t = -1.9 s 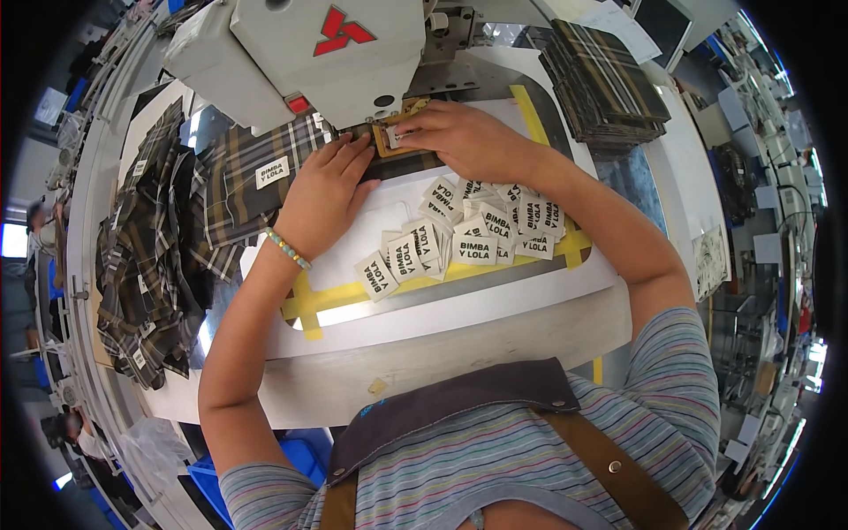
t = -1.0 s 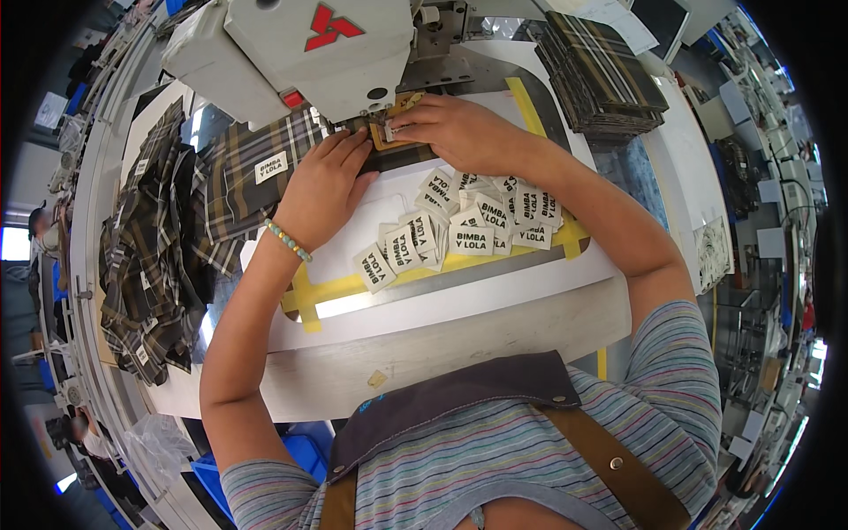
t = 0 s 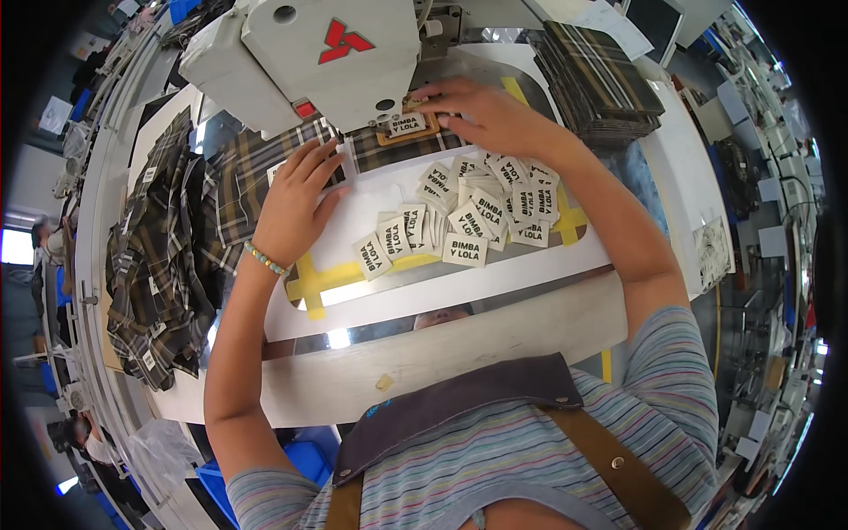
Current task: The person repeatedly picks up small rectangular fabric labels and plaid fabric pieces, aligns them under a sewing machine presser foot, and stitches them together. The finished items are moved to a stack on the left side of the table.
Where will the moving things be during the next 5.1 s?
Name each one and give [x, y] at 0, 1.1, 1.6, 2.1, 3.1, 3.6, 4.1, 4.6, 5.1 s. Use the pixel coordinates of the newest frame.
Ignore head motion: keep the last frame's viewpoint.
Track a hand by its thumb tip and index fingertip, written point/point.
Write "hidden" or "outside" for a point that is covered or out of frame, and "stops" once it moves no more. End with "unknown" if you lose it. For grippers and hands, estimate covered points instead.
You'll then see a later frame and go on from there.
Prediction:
plaid fabric piece: [394, 147] [390, 155] [391, 157] [393, 149] [400, 156] [395, 153] [370, 159] [285, 171] [282, 163]
white BIMBA Y LOLA label: [405, 125] [387, 139] [388, 138] [385, 131] [407, 138] [404, 136] [393, 169] [294, 165] [286, 160]
left hand: [337, 192]/[340, 156] [379, 179]/[386, 146] [380, 179]/[387, 146] [367, 161]/[376, 136] [369, 162]/[355, 150] [361, 155]/[356, 155] [351, 182]/[339, 177] [217, 202]/[224, 177] [297, 181]/[286, 141]
right hand: [446, 120]/[423, 112] [497, 100]/[482, 94] [496, 102]/[481, 95] [492, 112]/[476, 102] [455, 158]/[462, 138] [438, 164]/[449, 150] [421, 194]/[427, 186] [470, 169]/[474, 161] [429, 203]/[428, 190]

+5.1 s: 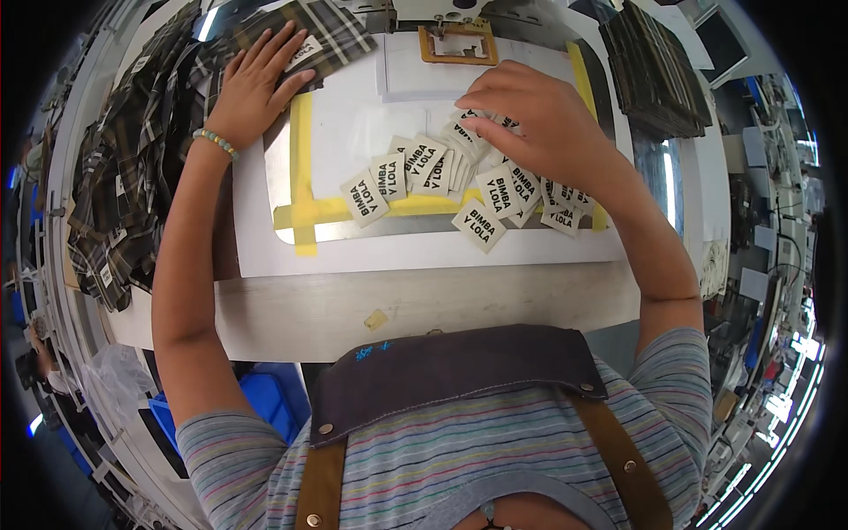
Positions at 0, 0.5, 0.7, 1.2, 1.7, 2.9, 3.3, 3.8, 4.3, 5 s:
thin white backing sheet: [431, 79] [412, 88] [422, 96] [458, 93] [464, 73] [473, 69] [473, 68] [470, 70] [462, 65] [463, 63]
left hand: [309, 76]/[308, 32] [359, 103]/[361, 69] [403, 115]/[401, 89] [391, 111]/[391, 104] [404, 125]/[422, 93] [462, 134]/[466, 88] [463, 140]/[470, 93] [430, 125]/[440, 78] [425, 136]/[443, 87] [449, 144]/[453, 77]
right hand: [469, 124]/[469, 110] [420, 113]/[428, 109] [442, 104]/[446, 97] [511, 90]/[512, 90] [497, 43]/[499, 43] [497, 49]/[498, 55] [496, 62]/[493, 65] [512, 85]/[502, 58] [486, 122]/[479, 72] [480, 123]/[471, 71]

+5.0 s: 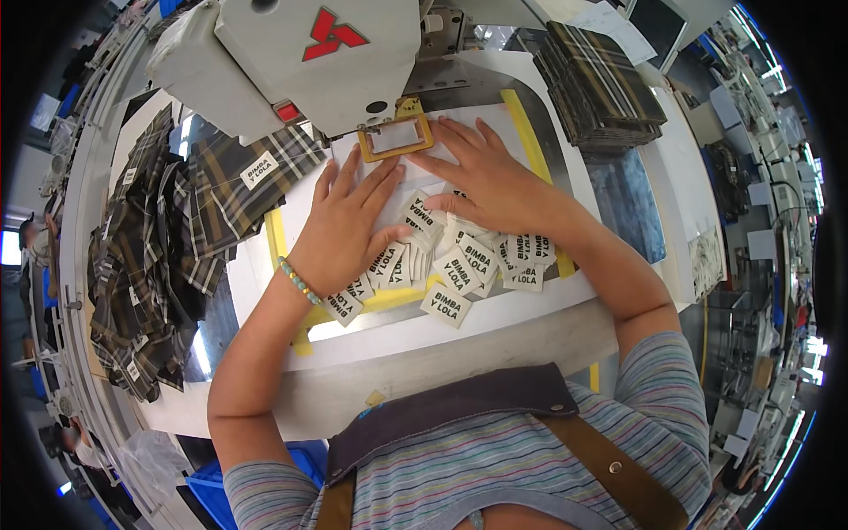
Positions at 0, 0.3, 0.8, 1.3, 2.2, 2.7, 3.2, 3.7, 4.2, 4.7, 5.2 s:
plaid fabric piece: [607, 73] [607, 73] [607, 73] [601, 84] [593, 49] [496, 108] [469, 129] [400, 160] stops
left hand: [407, 233]/[398, 167] [408, 230]/[396, 165] [408, 219]/[394, 158] [422, 309]/[418, 218] [412, 244]/[426, 190] [467, 163]/[486, 135] [413, 187]/[423, 175] [325, 204]/[340, 177] [341, 223]/[354, 196] [342, 223]/[347, 201] [341, 228]/[351, 194]
right hand: [432, 204]/[413, 154] [429, 202]/[414, 152] [458, 177]/[450, 139] [619, 118]/[614, 89] [622, 75]/[623, 65] [500, 161]/[494, 152] [520, 157]/[514, 151] [482, 154]/[458, 142] [482, 171]/[457, 147] [495, 170]/[467, 143] [478, 198]/[453, 165]

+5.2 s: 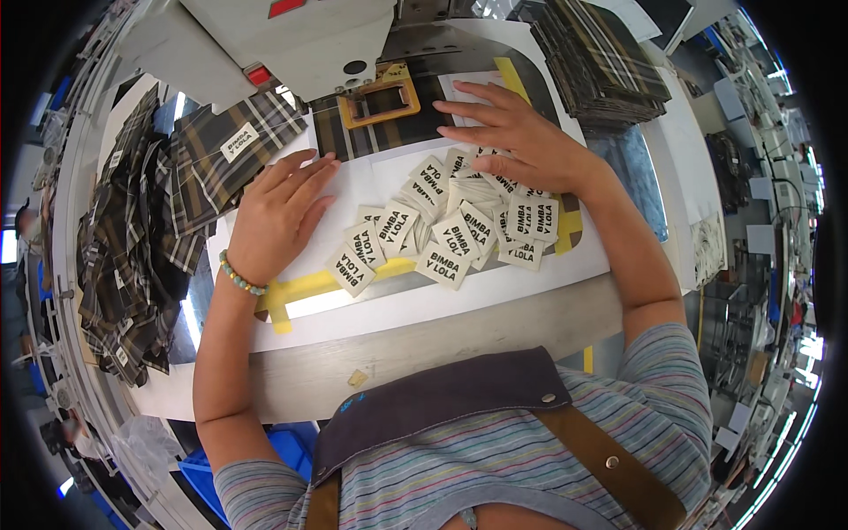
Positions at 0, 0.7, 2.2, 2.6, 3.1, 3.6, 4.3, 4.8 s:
plaid fabric piece: [382, 121] [382, 121] [382, 121] [382, 121] [382, 121] [382, 121] [371, 133] [370, 137]
white BIMBA Y LOLA label: hidden hidden [411, 133] [384, 108] [384, 108] [374, 111] stops
left hand: [324, 199]/[334, 163] [328, 199]/[328, 163] [373, 165]/[377, 134] [362, 159]/[363, 129] [373, 165]/[371, 118] [367, 158]/[363, 118] [344, 161]/[338, 120] [342, 165]/[338, 122]
right hand: [470, 167]/[444, 133] [487, 131]/[465, 105] [427, 126]/[424, 119] [392, 95]/[395, 90] [395, 95]/[393, 88] [409, 115]/[381, 112] [412, 116]/[374, 118] [406, 118]/[375, 119]

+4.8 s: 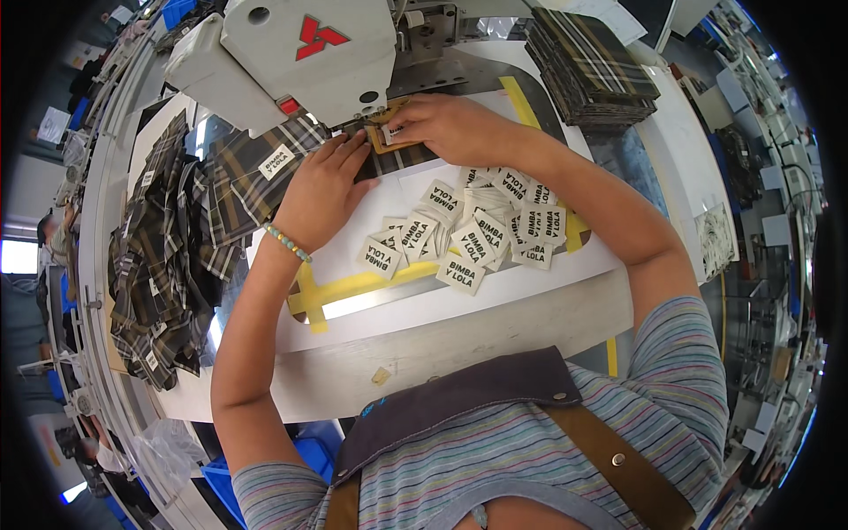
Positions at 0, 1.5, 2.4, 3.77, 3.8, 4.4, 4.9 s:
plaid fabric piece: [392, 154] [382, 151] [388, 150] [373, 142] [373, 143] [398, 148] [392, 145]
white BIMBA Y LOLA label: [396, 132] [375, 135] [378, 135] [369, 127] [369, 127] [369, 127] [395, 127]
left hand: [368, 182]/[363, 143] [366, 175]/[370, 142] [372, 172]/[379, 140] [319, 161]/[316, 134] [319, 161]/[315, 134] [366, 164]/[345, 137] [364, 151]/[350, 148]
right hand: [423, 137]/[395, 140] [514, 85]/[494, 75] [515, 92]/[495, 83] [467, 116]/[445, 103] [457, 121]/[435, 107] [455, 147]/[454, 125] [433, 164]/[442, 143]

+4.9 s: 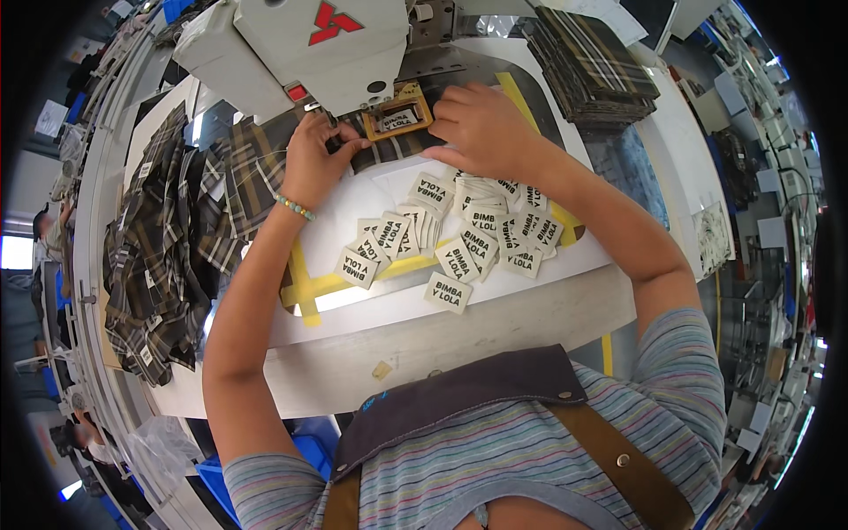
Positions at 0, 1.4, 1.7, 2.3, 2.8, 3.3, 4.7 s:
plaid fabric piece: [262, 156] [222, 146] stops
plaid fabric piece: [394, 138] [284, 151] [277, 151] [288, 150] [277, 150] [290, 150] [290, 150]
white BIMBA Y LOLA label: [396, 121] [271, 159] [270, 157] [281, 161] [269, 159] [284, 160] [284, 160]
thin white backing sheet: hidden [390, 153] [364, 159] [357, 186] [413, 135] stops
left hand: [365, 144]/[351, 141] [244, 179]/[235, 180] [230, 176]/[224, 168] [344, 210]/[326, 186] [287, 176]/[254, 144] [397, 209]/[400, 168] [428, 204]/[405, 139]
right hand: [434, 158]/[443, 137] [439, 172]/[440, 155] [397, 197]/[376, 180] [383, 183]/[380, 173] [463, 108]/[457, 95] [435, 116]/[426, 98] [433, 174]/[423, 131]

